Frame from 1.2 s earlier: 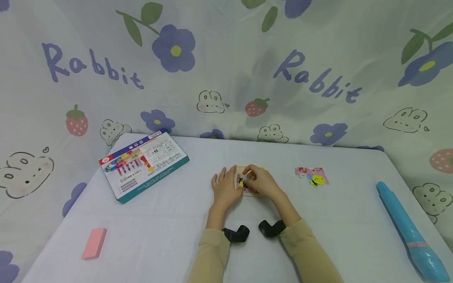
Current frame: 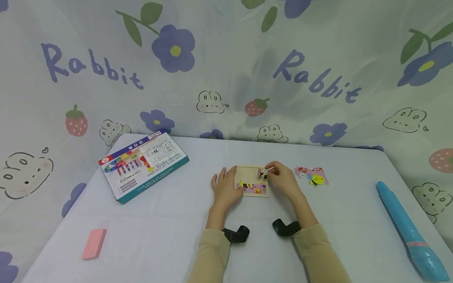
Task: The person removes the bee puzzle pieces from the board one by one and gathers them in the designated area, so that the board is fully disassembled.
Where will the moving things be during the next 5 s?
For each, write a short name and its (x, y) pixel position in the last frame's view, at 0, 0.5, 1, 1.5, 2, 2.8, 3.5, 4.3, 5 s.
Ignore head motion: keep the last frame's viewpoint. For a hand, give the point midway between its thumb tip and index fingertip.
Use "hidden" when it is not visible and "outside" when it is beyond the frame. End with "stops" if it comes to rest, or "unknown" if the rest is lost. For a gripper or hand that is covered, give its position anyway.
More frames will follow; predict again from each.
puzzle piece with bee wing and stripes: (263, 175) (283, 171) (299, 173) (303, 177) stops
right hand: (264, 172) (284, 169) (300, 171) (304, 177) (305, 177) (292, 173) (267, 179) (258, 191) (260, 185)

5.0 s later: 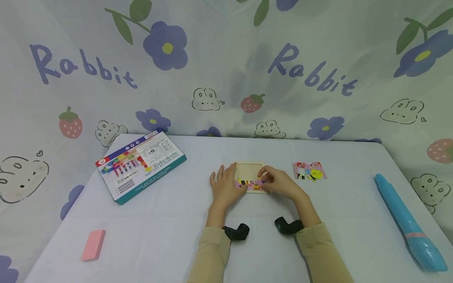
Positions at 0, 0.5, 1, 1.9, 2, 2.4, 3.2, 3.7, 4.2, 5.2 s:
pink corner puzzle piece with orange mark: (259, 185) (278, 174) (299, 174) (327, 183) stops
right hand: (257, 182) (276, 171) (300, 171) (327, 180) (327, 181) (329, 180) (326, 175) (302, 165) (276, 168) (250, 184)

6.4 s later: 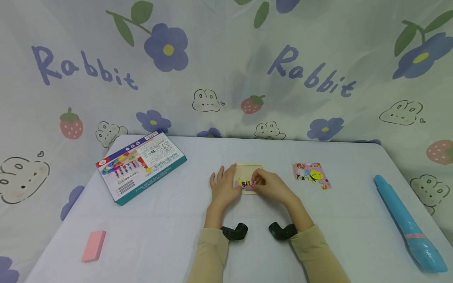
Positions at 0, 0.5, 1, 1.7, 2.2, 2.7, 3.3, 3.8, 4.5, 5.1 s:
puzzle piece with bee belly and legs: (250, 186) (282, 172) (299, 172) (313, 182) stops
left hand: (233, 176) (237, 183) (236, 185) (236, 185) (236, 185) (236, 184) (233, 184) stops
right hand: (250, 185) (283, 173) (301, 173) (316, 181) (318, 181) (306, 174) (271, 177) (243, 187) (237, 188) (237, 185)

